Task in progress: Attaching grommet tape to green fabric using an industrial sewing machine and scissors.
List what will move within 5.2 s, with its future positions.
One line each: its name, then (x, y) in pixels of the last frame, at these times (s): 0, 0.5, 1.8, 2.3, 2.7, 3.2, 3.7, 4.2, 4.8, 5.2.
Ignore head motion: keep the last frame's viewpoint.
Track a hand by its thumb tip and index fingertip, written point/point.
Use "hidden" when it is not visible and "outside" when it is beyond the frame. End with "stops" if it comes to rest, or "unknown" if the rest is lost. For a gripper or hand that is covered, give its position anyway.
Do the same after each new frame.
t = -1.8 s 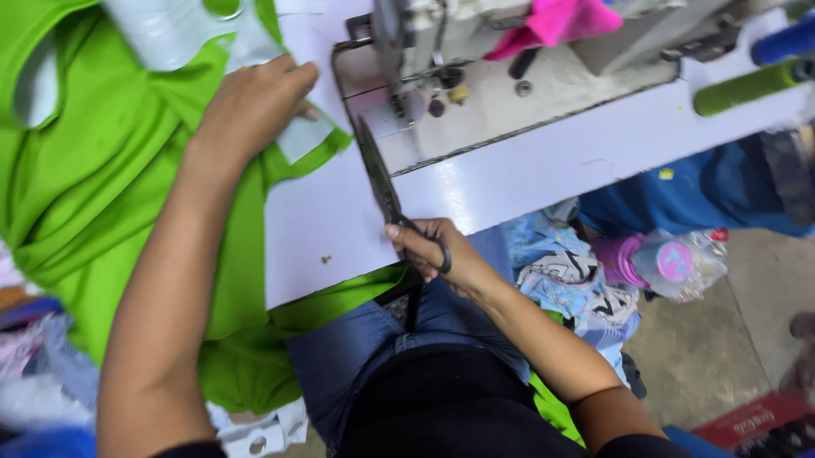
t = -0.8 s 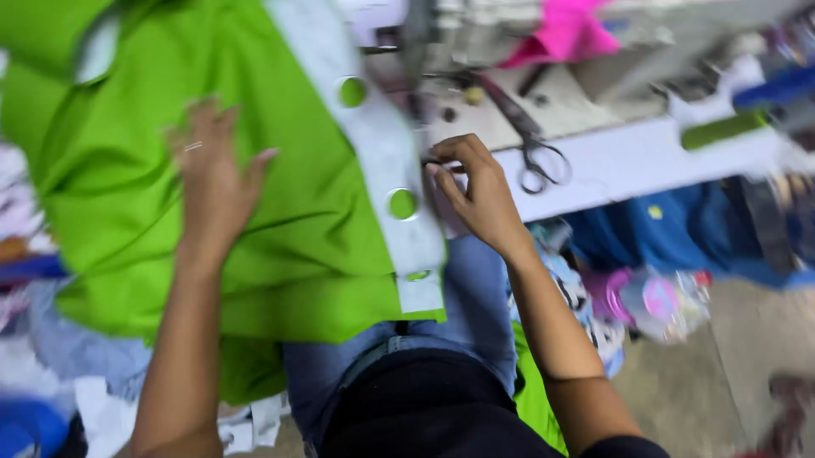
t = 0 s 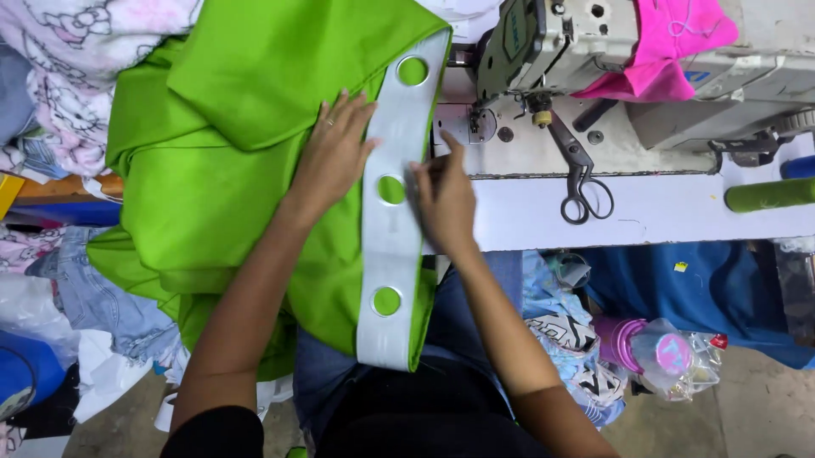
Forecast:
green fabric with white grommet tape: (267, 178) (306, 202) (289, 204) (250, 209) (262, 210) (331, 217) (303, 218) (298, 193) (325, 174) (321, 165)
long white tape strip: hidden (318, 60) (332, 52) (362, 52) (388, 52) stops
left hand: (379, 143)/(375, 107) (373, 262)/(349, 251) (265, 248)/(254, 245) (342, 295)/(334, 278) (423, 270)/(433, 258) (242, 222)/(212, 179) (469, 208)/(481, 173) (456, 174)/(474, 147) (456, 149)/(466, 119) (455, 145)/(464, 117)
right hand: (417, 167)/(443, 138) (489, 317)/(469, 298) outside (323, 47)/(308, 18) (396, 247)/(373, 182) (529, 225)/(529, 227) (511, 224)/(532, 190) (474, 178)/(486, 143) (473, 158)/(481, 123) (472, 155)/(480, 121)

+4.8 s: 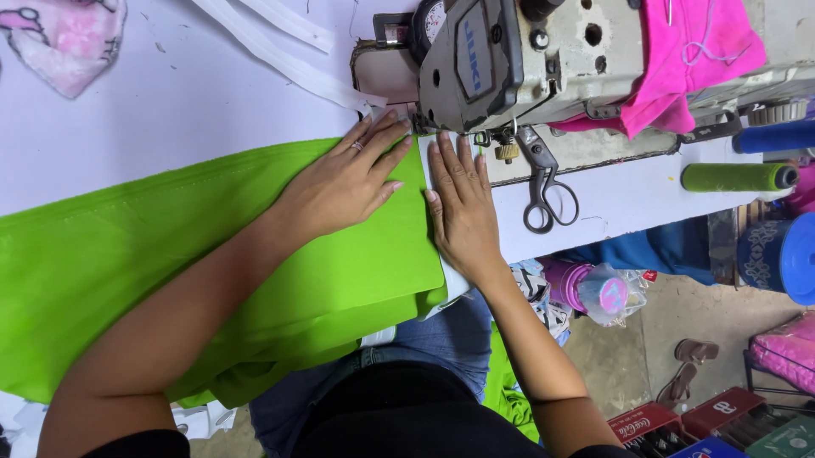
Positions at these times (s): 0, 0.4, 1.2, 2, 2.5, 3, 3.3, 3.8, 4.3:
green fabric with white grommet tape: (236, 242) (227, 230) (226, 224) (233, 222) (225, 233) (249, 278) (261, 265) stops
left hand: (402, 184)/(410, 142) (400, 177)/(408, 137) (406, 170)/(413, 123) (412, 166)/(405, 105) (392, 140)/(394, 108) (406, 188)/(410, 204) (401, 206)/(400, 220) (471, 221)/(485, 216) (486, 180)/(477, 190)
right hand: (423, 192)/(429, 146) (422, 186)/(428, 142) (426, 183)/(432, 141) (426, 180)/(433, 139) (445, 187)/(447, 147) (461, 215)/(468, 156) (452, 151)/(414, 157) (504, 192)/(475, 207) (558, 224)/(570, 203)

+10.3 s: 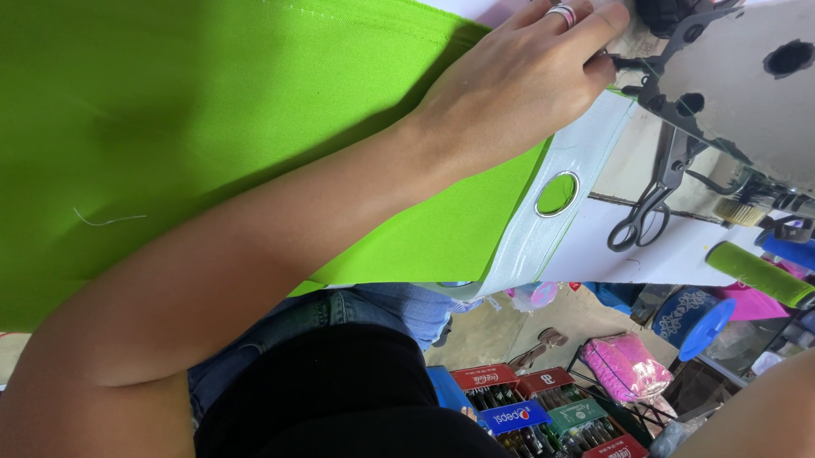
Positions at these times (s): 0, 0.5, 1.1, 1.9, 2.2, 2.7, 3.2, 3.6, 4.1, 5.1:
left hand: (572, 69)/(567, 83) (567, 65)/(563, 80) (574, 80)/(563, 81) (565, 103)/(555, 111) (565, 108)/(560, 115) (549, 90)/(556, 91) (552, 81)/(558, 87) (546, 82)/(557, 87) (554, 84)/(562, 86) (570, 82)/(577, 83)

